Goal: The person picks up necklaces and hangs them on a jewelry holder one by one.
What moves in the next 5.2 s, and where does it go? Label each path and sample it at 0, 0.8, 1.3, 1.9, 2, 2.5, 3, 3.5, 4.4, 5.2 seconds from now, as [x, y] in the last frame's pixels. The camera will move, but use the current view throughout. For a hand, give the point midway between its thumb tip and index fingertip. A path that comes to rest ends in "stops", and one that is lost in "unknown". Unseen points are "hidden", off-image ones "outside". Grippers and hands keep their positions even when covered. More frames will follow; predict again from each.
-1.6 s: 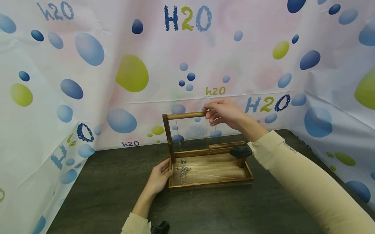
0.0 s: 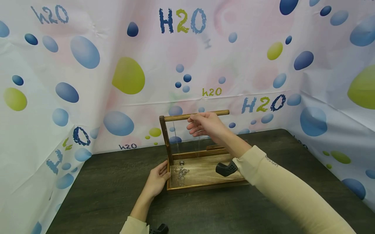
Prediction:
thin silver chain necklace: [198, 139] [194, 137] [191, 126] stops
right hand: [188, 119] [189, 127] [200, 124] [196, 139] [193, 143] [184, 158] [183, 165] [183, 170] [185, 176] [184, 172]

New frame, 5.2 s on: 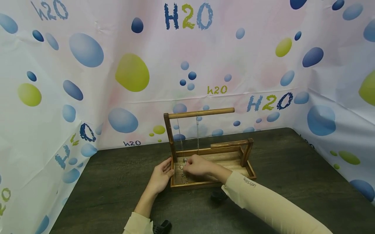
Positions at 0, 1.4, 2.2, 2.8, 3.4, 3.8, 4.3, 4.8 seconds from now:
thick silver link chain necklace: [184, 173] [182, 173] [183, 173] [184, 167] [183, 162] [185, 158] [184, 151] [185, 144]
right hand: [187, 171] [178, 167] [172, 156] [171, 148] [171, 141] [171, 135] [171, 128] [172, 118]

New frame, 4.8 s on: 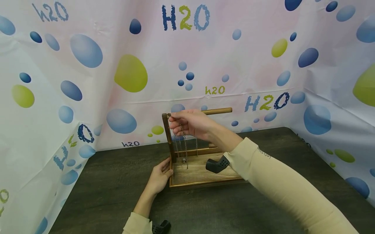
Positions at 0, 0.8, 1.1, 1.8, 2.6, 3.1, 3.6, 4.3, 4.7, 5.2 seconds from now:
thick silver link chain necklace: [183, 144] [190, 140] [196, 138] [205, 134] [214, 132] [225, 131] [234, 130] [248, 129] [245, 125] [232, 123]
right hand: [170, 119] [181, 112] [187, 111] [197, 110] [207, 110] [218, 109] [229, 107] [244, 102] [241, 99] [227, 97]

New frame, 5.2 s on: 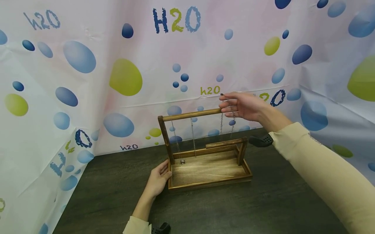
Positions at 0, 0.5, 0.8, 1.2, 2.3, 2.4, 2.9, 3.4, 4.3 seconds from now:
thick silver link chain necklace: [227, 123] [217, 122] [213, 121] [211, 119] [212, 127] [213, 128] [214, 129] [219, 130] [219, 131]
right hand: [222, 97] [209, 97] [205, 94] [203, 93] [207, 102] [207, 104] [212, 107] [210, 119] [214, 138]

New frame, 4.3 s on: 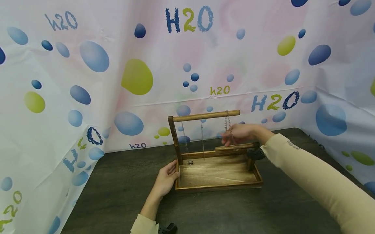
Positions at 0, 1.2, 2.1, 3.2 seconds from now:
thick silver link chain necklace: [228, 132] [228, 140] [226, 135] [226, 135]
right hand: [222, 138] [221, 148] [239, 138] [254, 146]

